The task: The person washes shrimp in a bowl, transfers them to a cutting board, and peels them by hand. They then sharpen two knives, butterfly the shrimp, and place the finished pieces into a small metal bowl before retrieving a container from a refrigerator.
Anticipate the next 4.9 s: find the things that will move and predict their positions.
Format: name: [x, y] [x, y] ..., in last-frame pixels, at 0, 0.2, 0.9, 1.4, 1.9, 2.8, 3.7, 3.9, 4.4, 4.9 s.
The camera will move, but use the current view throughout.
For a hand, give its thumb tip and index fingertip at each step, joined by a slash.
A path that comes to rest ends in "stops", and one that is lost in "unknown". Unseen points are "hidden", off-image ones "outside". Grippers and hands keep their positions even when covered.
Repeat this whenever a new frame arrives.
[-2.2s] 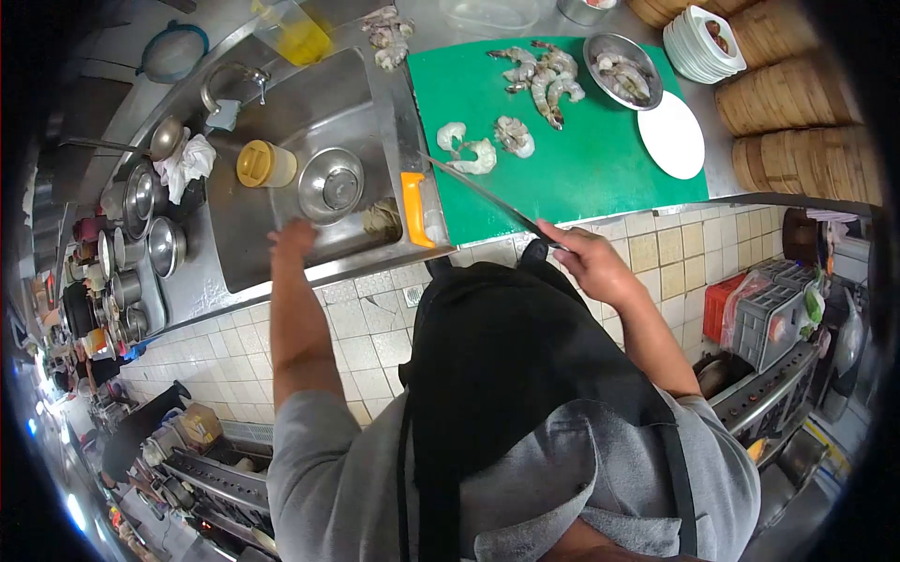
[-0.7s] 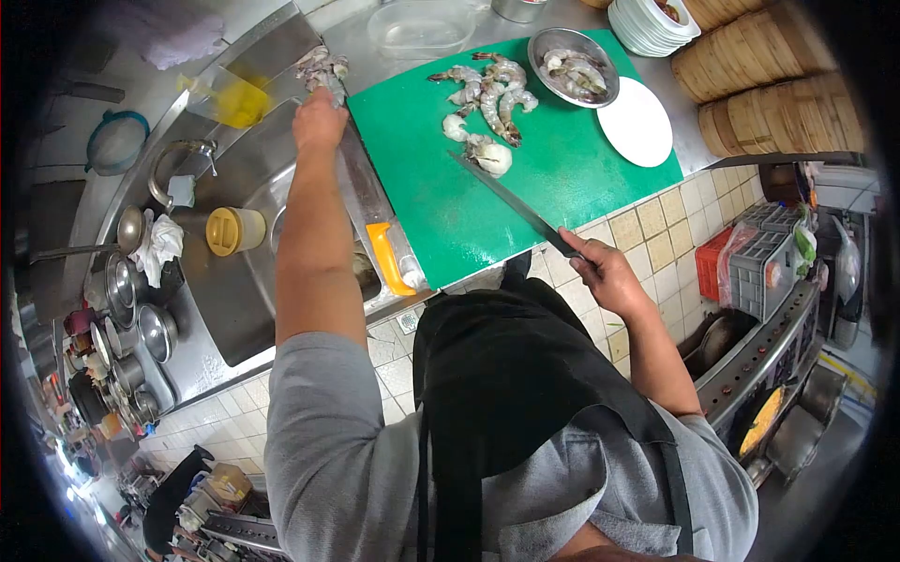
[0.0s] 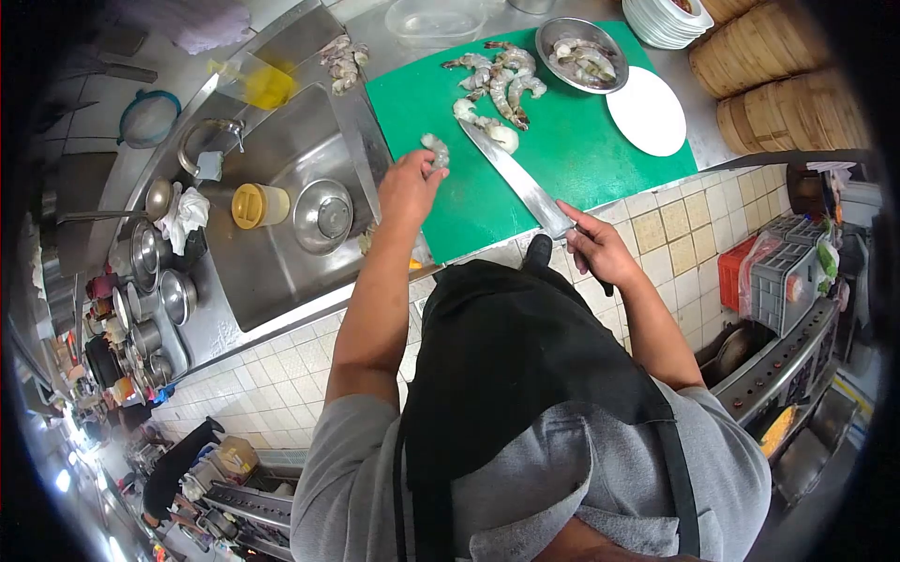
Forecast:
black-handled chef's knife: [527, 190] [526, 199] [518, 219] [509, 221] [515, 260] [542, 237] [492, 222] [477, 226] [505, 199] [508, 201]
peeled raw shrimp: [437, 149] [444, 168] [444, 168] [445, 168] [445, 174] [442, 176] [487, 138] stops
left hand: [448, 176]/[430, 157] [455, 191]/[432, 178] unknown
right hand: [569, 236]/[559, 205] [566, 240]/[554, 211] [554, 252]/[542, 224] [539, 245]/[525, 218] [560, 282]/[541, 258] [596, 281]/[582, 252] [550, 258]/[528, 226] [535, 265]/[512, 233] [565, 252]/[547, 217] [571, 256]/[555, 221]

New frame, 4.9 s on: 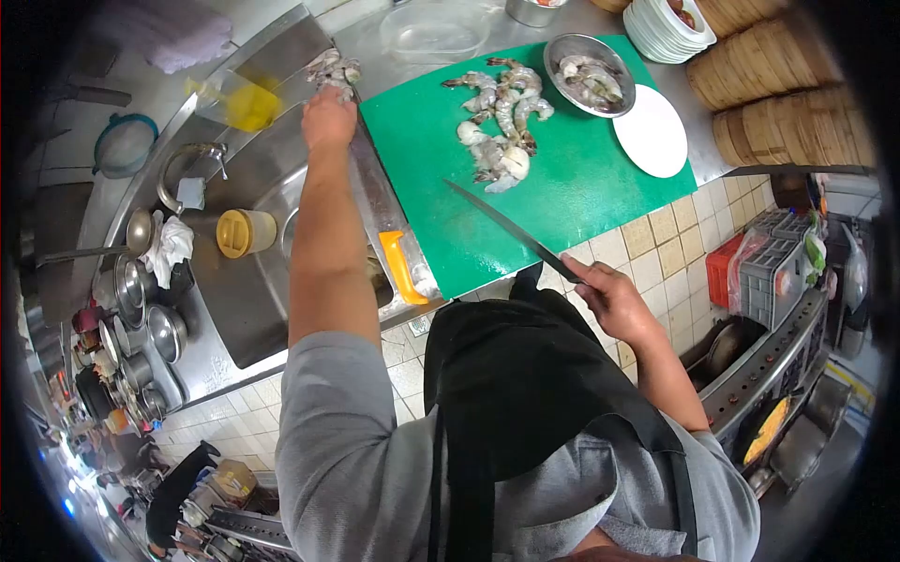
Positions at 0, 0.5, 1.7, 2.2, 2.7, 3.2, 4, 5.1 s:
black-handled chef's knife: [520, 235] [541, 221] [528, 249] [518, 254] [523, 294] [569, 264] [563, 260] [533, 251]
peeled raw shrimp: [337, 87] [443, 162] hidden [457, 193] [455, 190] [441, 189] [450, 191] [505, 155]
left hand: [347, 104]/[339, 89] [449, 183]/[433, 152] unknown
right hand: [584, 288]/[569, 255] [587, 268]/[574, 237] [562, 282]/[550, 253] [552, 282]/[538, 254] [564, 311]/[545, 289] [613, 306]/[600, 277] [608, 303]/[596, 273] [590, 295]/[572, 265]

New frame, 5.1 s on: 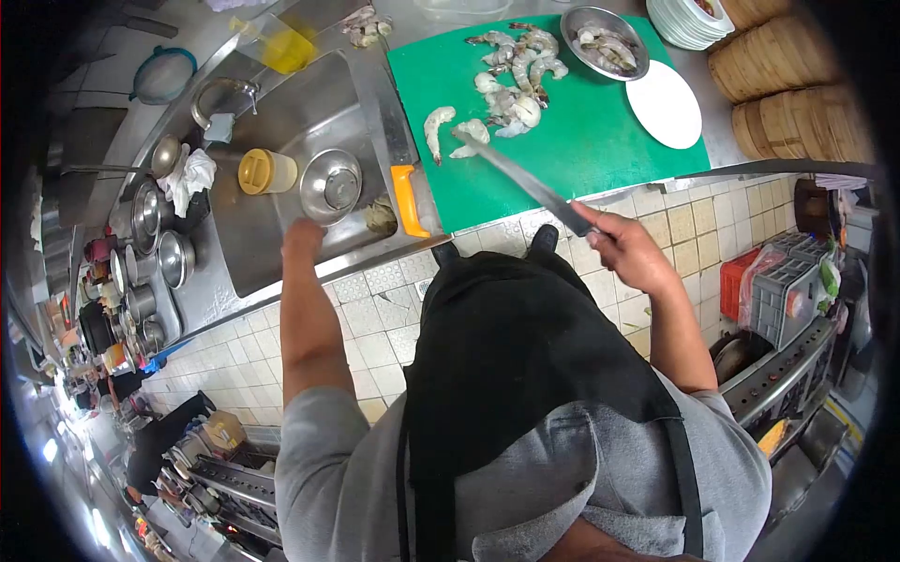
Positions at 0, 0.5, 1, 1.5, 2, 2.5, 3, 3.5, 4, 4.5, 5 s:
black-handled chef's knife: [534, 187] [543, 158] [521, 179] [546, 173] [542, 183] [534, 195] [530, 194] [521, 195] [531, 231] [575, 212] [570, 210]
peeled raw shrimp: hidden hidden [383, 27] [415, 80] [468, 144] [469, 141] [465, 138] [465, 136] [464, 142] [454, 140] [464, 146]
left hand: [314, 217]/[309, 218] [326, 152]/[320, 159] [388, 29]/[375, 22] [420, 57]/[420, 59] [469, 163]/[458, 130] [492, 187]/[468, 135] [490, 186]/[467, 133] [492, 185]/[467, 134] [487, 166]/[454, 124] [426, 129]/[424, 124] [464, 138]/[465, 131]
right hand: [589, 239]/[572, 205] [581, 220]/[571, 183] [578, 242]/[565, 206] [592, 234]/[584, 200] [580, 228]/[570, 197] [569, 239]/[560, 210] [562, 232]/[552, 203] [551, 228]/[540, 200] [572, 261]/[556, 233] [620, 261]/[609, 230] [612, 256]/[601, 225]

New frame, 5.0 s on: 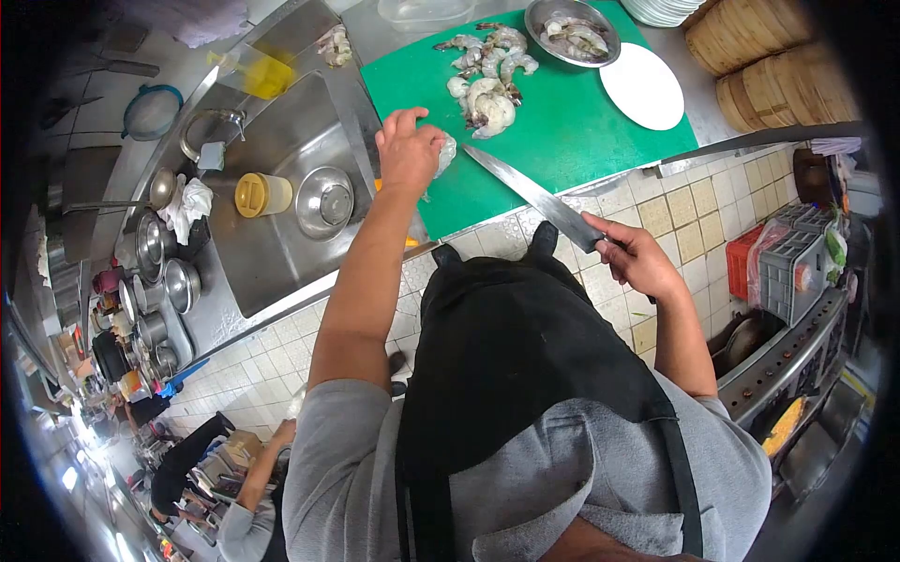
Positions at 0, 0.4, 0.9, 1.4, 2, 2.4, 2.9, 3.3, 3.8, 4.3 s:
black-handled chef's knife: [550, 205] [547, 192] [500, 194] [530, 152] [509, 182] [516, 182] [525, 177] [513, 187] [509, 191] [504, 191]
peeled raw shrimp: [443, 152] [436, 145] [483, 102] stops
peeled raw shrimp: hidden hidden hidden hidden [326, 52] [329, 61] [440, 134] [445, 147] [442, 143] [438, 140]
left hand: [440, 144]/[441, 137] [438, 164]/[435, 159] [327, 176]/[331, 167] [289, 209]/[295, 210] [325, 74]/[330, 58] [336, 71]/[327, 63] [452, 146]/[428, 135] [464, 169]/[433, 129] unknown
right hand: [598, 247]/[584, 217] [597, 237]/[583, 205] [557, 238]/[536, 203] [574, 210]/[561, 174] [565, 232]/[546, 198] [566, 227]/[550, 194] [567, 216]/[552, 188] [554, 224]/[541, 197] [547, 226]/[534, 199] [535, 217]/[521, 192]

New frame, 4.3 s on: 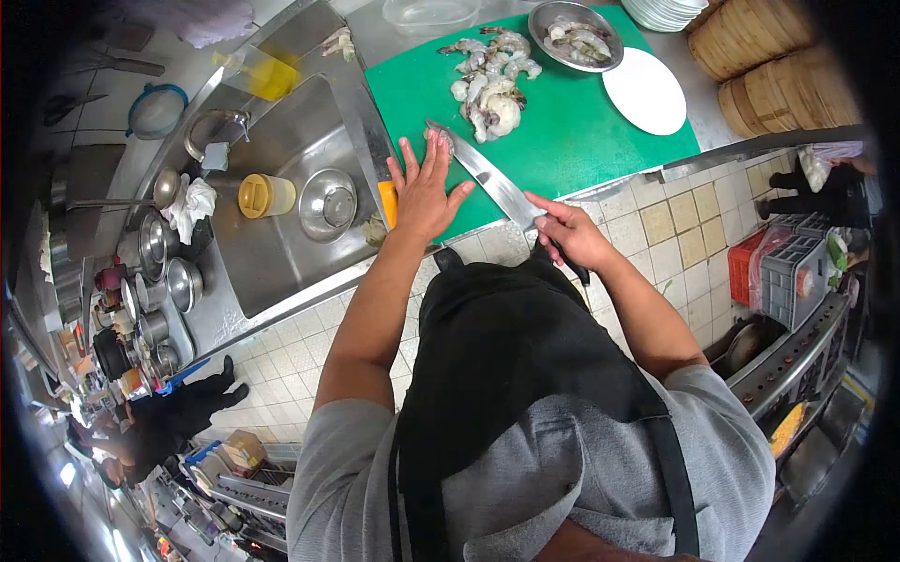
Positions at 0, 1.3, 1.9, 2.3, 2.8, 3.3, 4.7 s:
black-handled chef's knife: [506, 195] [550, 204] [502, 149] [463, 125] [471, 129] stops
peeled raw shrimp: [442, 143] [432, 150] [438, 155] [352, 176] [273, 202] [255, 206] [257, 159]
left hand: [472, 185]/[440, 138] [417, 142]/[405, 133] [432, 150]/[421, 144] [345, 176]/[353, 163] [260, 202]/[263, 194] [248, 205]/[252, 198] [250, 150]/[257, 146]
right hand: [537, 221]/[523, 196] [594, 251]/[582, 221] [540, 196]/[521, 164] [495, 175]/[480, 154] [313, 172]/[305, 153] [255, 130]/[261, 110] [259, 152]/[263, 149]

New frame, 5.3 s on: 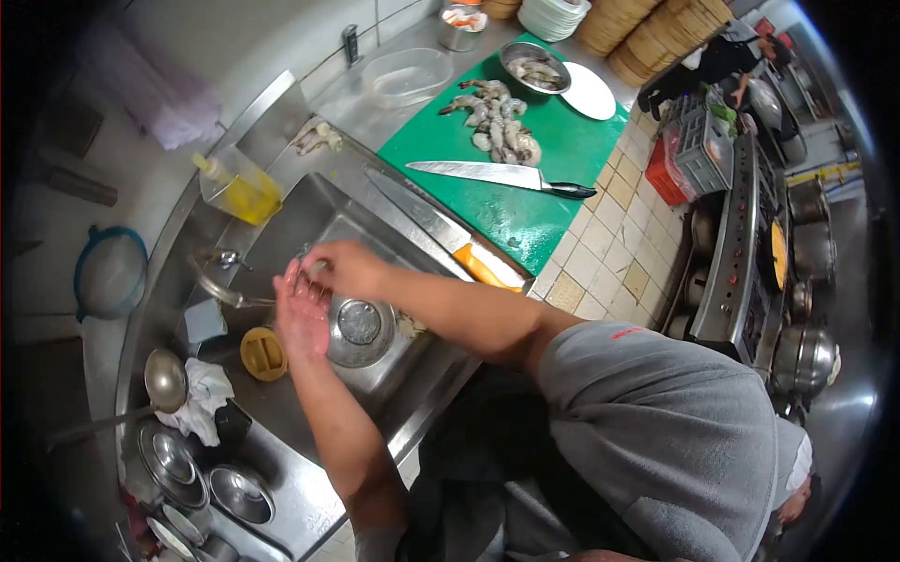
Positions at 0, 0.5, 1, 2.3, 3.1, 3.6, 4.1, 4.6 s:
peeled raw shrimp: [316, 270] [516, 130] hidden hidden hidden hidden hidden hidden
refrigerator door: hidden hidden hidden [710, 60] [738, 80] [742, 77] [734, 80] [713, 72]
small metal cup of shrimp: hidden hidden hidden hidden [662, 110] [662, 110] [671, 108] [681, 110]
left hand: [270, 282]/[290, 263] [313, 199]/[305, 195] [459, 105]/[436, 89] [631, 117]/[623, 110] [681, 106]/[678, 100] [664, 116]/[660, 115] [675, 117]/[673, 113] [682, 127]/[683, 120]
right hand: [316, 275]/[310, 266] [517, 131]/[514, 121] [565, 194]/[557, 174] [730, 24]/[733, 30] [780, 87]/[775, 85] [787, 100]/[779, 94] [790, 107]/[782, 98] [777, 97]/[782, 100]

